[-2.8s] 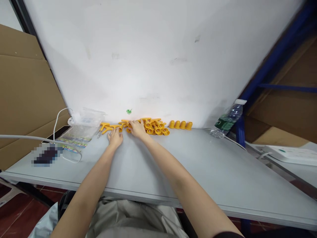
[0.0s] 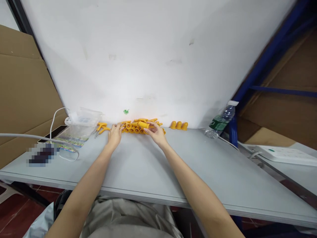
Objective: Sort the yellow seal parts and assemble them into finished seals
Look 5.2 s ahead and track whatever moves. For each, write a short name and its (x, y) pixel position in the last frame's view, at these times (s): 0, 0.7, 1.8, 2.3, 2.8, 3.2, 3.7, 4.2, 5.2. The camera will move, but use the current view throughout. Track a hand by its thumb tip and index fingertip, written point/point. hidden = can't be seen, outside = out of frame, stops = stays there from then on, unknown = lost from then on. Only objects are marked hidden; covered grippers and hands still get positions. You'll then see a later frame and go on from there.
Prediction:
yellow seal sleeve: (144, 125) (139, 131) (140, 133) (140, 131) stops
yellow T-handle with metal screw: (119, 127) (123, 131) (126, 133) stops
left hand: (120, 127)/(121, 125) (117, 132)/(121, 129) (126, 134)/(128, 129) (126, 133)/(128, 128) (126, 133)/(128, 128) (127, 133)/(129, 128) (129, 132)/(128, 128) stops
right hand: (144, 128)/(145, 123) (140, 134)/(139, 127) (143, 126)/(145, 137) (144, 126)/(144, 138) (144, 126)/(146, 134) (147, 122)/(146, 136) (144, 129)/(143, 123) (143, 127)/(142, 125) (142, 126)/(143, 129)

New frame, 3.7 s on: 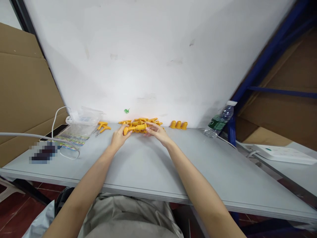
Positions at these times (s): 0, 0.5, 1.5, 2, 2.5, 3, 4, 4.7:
yellow seal sleeve: (141, 127) (141, 128) (141, 129) (140, 129) (155, 115) (135, 122) hidden hidden
yellow T-handle with metal screw: (128, 130) (128, 130) (128, 130) (128, 131) (146, 110) (131, 116) hidden hidden
left hand: (130, 132)/(129, 127) (130, 131)/(129, 128) (131, 131)/(129, 128) (132, 133)/(129, 127) (131, 134)/(131, 127) (131, 136)/(132, 138) (132, 138)/(133, 140) (128, 135)/(130, 136)
right hand: (145, 128)/(143, 122) (144, 127)/(143, 124) (143, 125)/(144, 128) (143, 125)/(145, 129) (152, 117)/(156, 115) (135, 126)/(133, 121) unknown

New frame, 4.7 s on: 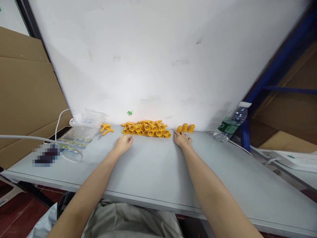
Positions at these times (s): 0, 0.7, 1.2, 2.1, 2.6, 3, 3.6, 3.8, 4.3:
yellow seal sleeve: (179, 129) (181, 130) (175, 125) (143, 134) (143, 135) (145, 135) (145, 137) (146, 137) (144, 134)
yellow T-handle with metal screw: (106, 131) (112, 133) (117, 136) (125, 132) (129, 134) stops
left hand: (131, 138)/(132, 139) (114, 134)/(114, 134) (112, 139)/(116, 136) (121, 134)/(125, 129) (129, 136)/(131, 131) (130, 136)/(132, 131) (131, 136)/(132, 133) stops
right hand: (175, 134)/(175, 131) (177, 133)/(178, 129) (172, 129)/(177, 124) (147, 137)/(145, 129) (147, 137)/(145, 129) (147, 137)/(146, 131) (147, 136)/(148, 133) (149, 130)/(151, 138) (147, 135)/(146, 129)

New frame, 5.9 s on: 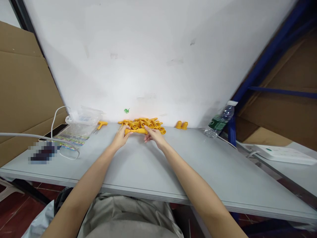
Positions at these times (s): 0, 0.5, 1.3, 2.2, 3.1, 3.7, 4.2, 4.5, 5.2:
yellow seal sleeve: (142, 131) (141, 130) (153, 117) (152, 122) hidden hidden hidden hidden hidden
yellow T-handle with metal screw: (128, 131) (128, 130) (143, 113) hidden hidden hidden hidden hidden hidden
yellow T-handle with metal screw: (102, 124) (102, 124) (102, 124) (102, 124) (103, 124) (110, 127) (110, 128) (113, 129) (113, 124)
left hand: (132, 131)/(131, 130) (130, 131)/(129, 129) (129, 130)/(126, 122) (115, 128)/(116, 127) (101, 130)/(104, 129) (108, 128)/(111, 126) (111, 130)/(115, 127) (111, 129)/(114, 128) (117, 126)/(118, 124)
right hand: (143, 124)/(146, 134) (141, 136)/(142, 123) (151, 121)/(152, 114) (152, 126)/(149, 116) (180, 133)/(179, 128) (179, 134)/(179, 129) (179, 134)/(178, 129) (175, 132)/(174, 128) (174, 127)/(173, 125)

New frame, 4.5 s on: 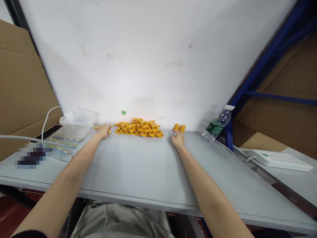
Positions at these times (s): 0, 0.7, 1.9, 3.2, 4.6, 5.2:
yellow seal sleeve: (176, 128) (176, 127) (140, 132) (135, 135) stops
yellow T-handle with metal screw: (108, 131) (109, 126) (118, 134) (122, 135) stops
left hand: (107, 131)/(110, 130) (113, 128)/(114, 126) (118, 136)/(119, 131) (123, 136)/(125, 133) stops
right hand: (172, 135)/(171, 131) (171, 130)/(171, 128) (143, 134)/(143, 129) (139, 135)/(141, 137) (139, 130)/(140, 136) (138, 134)/(138, 129)

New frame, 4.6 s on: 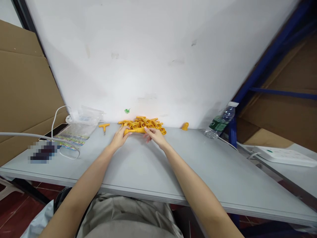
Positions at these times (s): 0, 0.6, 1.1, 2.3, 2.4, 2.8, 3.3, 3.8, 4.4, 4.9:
yellow seal sleeve: (141, 130) (141, 130) (141, 130) (144, 120) hidden hidden hidden hidden hidden hidden
yellow seal sleeve: (185, 126) (185, 126) (185, 126) (185, 126) (185, 126) (186, 126) (186, 126) (181, 130) (173, 129) (175, 128)
yellow T-handle with metal screw: (104, 126) (104, 126) (104, 126) (104, 126) (104, 126) (104, 126) (104, 126) (104, 126) (104, 126) (109, 131)
left hand: (130, 133)/(130, 130) (130, 132)/(129, 130) (129, 132)/(129, 130) (128, 136)/(130, 138) (128, 137)/(130, 138) (129, 137)/(131, 139) (131, 138)/(133, 140) (131, 138)/(133, 140) (110, 133)/(109, 131) (109, 133)/(111, 128)
right hand: (143, 127)/(143, 133) (142, 131)/(142, 126) (142, 131)/(142, 127) (146, 121)/(140, 112) (156, 118)/(153, 111) (182, 129)/(184, 126) (180, 128)/(181, 127) (176, 133)/(177, 131) (168, 134)/(169, 130) (173, 129)/(172, 127)

